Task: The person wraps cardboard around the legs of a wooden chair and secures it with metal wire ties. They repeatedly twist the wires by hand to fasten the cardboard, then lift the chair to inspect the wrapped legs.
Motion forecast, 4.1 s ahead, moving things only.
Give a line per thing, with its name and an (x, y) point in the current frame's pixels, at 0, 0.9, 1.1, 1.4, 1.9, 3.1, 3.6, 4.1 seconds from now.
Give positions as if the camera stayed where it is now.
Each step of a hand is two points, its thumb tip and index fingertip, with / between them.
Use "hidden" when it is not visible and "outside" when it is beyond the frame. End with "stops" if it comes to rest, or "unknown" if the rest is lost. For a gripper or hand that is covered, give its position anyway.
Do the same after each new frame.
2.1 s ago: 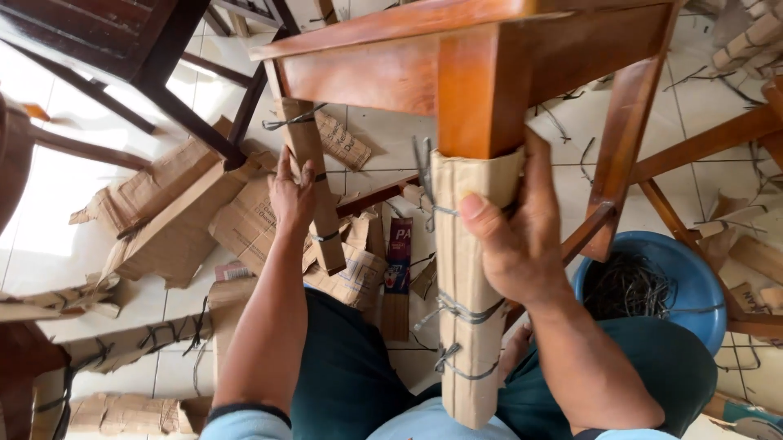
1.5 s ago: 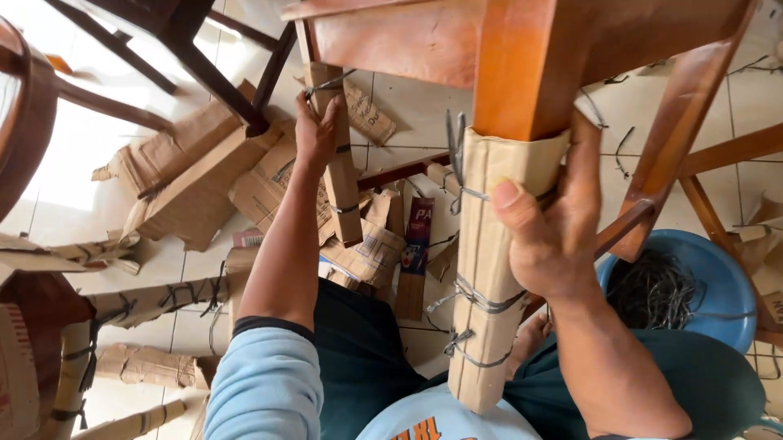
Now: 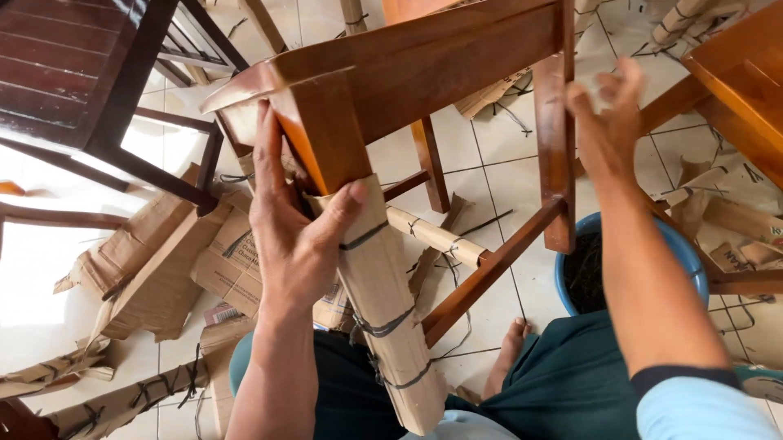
varnished wooden chair: (410, 147) (445, 162) (447, 159) (447, 149) (409, 135) (398, 170) (407, 184) (405, 173)
left hand: (359, 189)/(268, 102) (358, 191)/(274, 133) (343, 176)/(269, 104) (331, 136)/(272, 59) (280, 109)/(244, 61) (279, 205)/(219, 146) (277, 221)/(220, 174) (265, 201)/(210, 143)
right hand: (568, 82)/(615, 58) (553, 145)/(552, 154) (561, 167)/(563, 185) (559, 177)/(560, 191) (528, 161)/(528, 175) (523, 234)/(517, 245) (519, 245)/(520, 247) (506, 255)/(508, 257)

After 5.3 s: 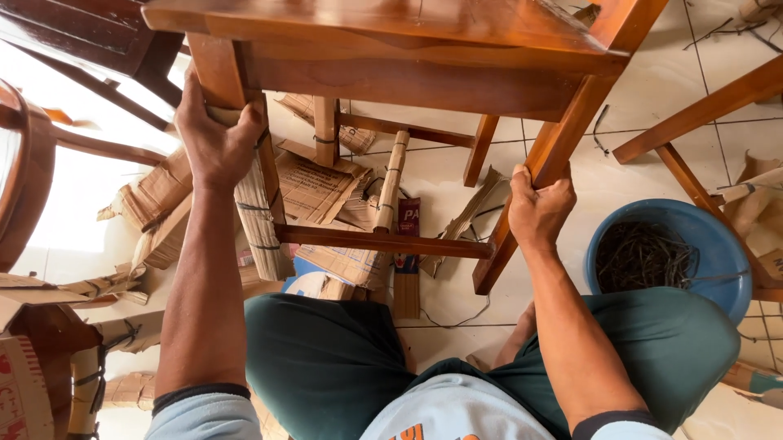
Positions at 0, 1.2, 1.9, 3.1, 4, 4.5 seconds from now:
varnished wooden chair: (398, 104) (384, 65) (401, 141) (400, 161) stops
cardboard strip with dark red print: (407, 254) (407, 254) (407, 254) (425, 285) hidden hidden
left hand: (260, 103)/(231, 74) (263, 54)/outside (329, 156)/(307, 131) (370, 171)/(371, 160) (320, 386)/(292, 379) (248, 388)/(233, 385)
right hand: (524, 171)/(528, 181) (519, 106)/(531, 102) (548, 175)/(507, 166) (427, 297)/(457, 304) (433, 309)/(437, 306) (465, 316)/(466, 311)

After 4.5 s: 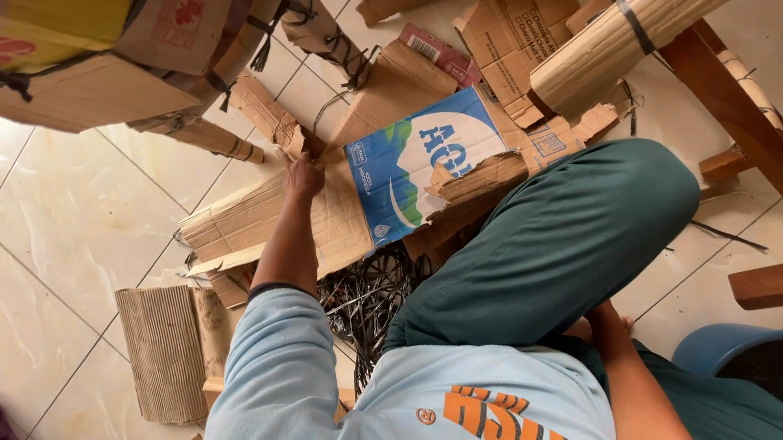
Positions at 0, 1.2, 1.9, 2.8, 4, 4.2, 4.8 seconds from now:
creased brown cardboard piece: (269, 116) (506, 314) hidden outside outside outside outside
left hand: (322, 166)/(308, 151) (440, 279)/(418, 270) unknown
right hand: (583, 287)/(578, 281) (698, 289)/(699, 263) outside outside outside outside outside

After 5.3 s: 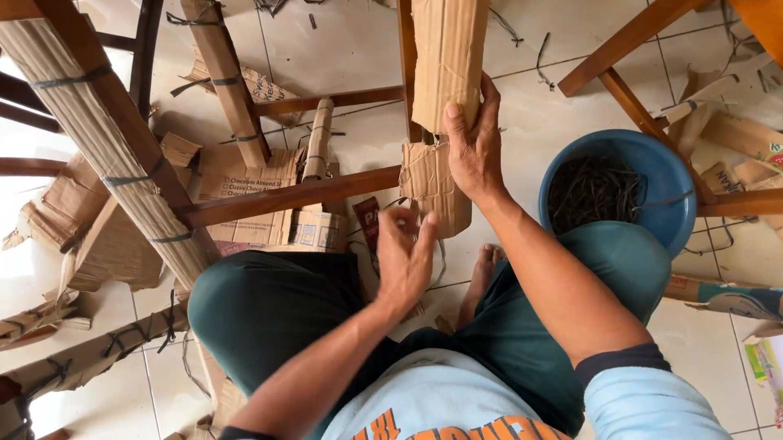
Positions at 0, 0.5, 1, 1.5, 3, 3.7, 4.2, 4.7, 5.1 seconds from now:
left hand: (435, 215)/(411, 215) (429, 187)/(432, 214) (418, 185)/(429, 208) (423, 203)/(410, 183) (440, 190)/(442, 177) (435, 194)/(442, 197) (443, 191)/(454, 193) (434, 191)/(439, 197) (431, 190)/(440, 198)
right hand: (453, 96)/(480, 64) (438, 129)/(485, 85) (438, 141)/(457, 115) (451, 138)/(459, 120) (443, 145)/(461, 130) (427, 187)/(459, 166) (416, 182)/(463, 143) (444, 150)/(459, 153) (428, 174)/(440, 161)

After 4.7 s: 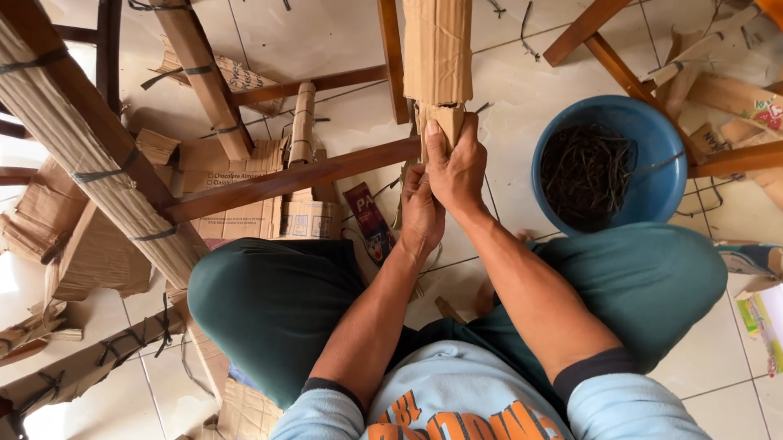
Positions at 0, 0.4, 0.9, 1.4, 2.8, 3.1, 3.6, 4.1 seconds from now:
creased brown cardboard piece: (438, 73) (431, 63) (404, 26) (398, 16) (424, 60) (427, 58) (427, 56) (434, 61)
thin dark wire tie: hidden hidden hidden hidden (487, 158) (458, 166) (461, 161) (414, 171)
left hand: (426, 166)/(432, 172) (423, 165)/(433, 172) (453, 211)/(430, 173) (454, 195)/(434, 194) (458, 187)/(427, 170) (428, 176)/(432, 170) (431, 163)/(428, 156) (419, 169)/(428, 184)
right hand: (435, 119)/(450, 123) (420, 146)/(430, 132) (429, 140)/(431, 145) (430, 144)/(433, 142) (494, 163)/(486, 158) (456, 168)/(437, 166) (452, 173)/(437, 163) (453, 166)/(453, 174)

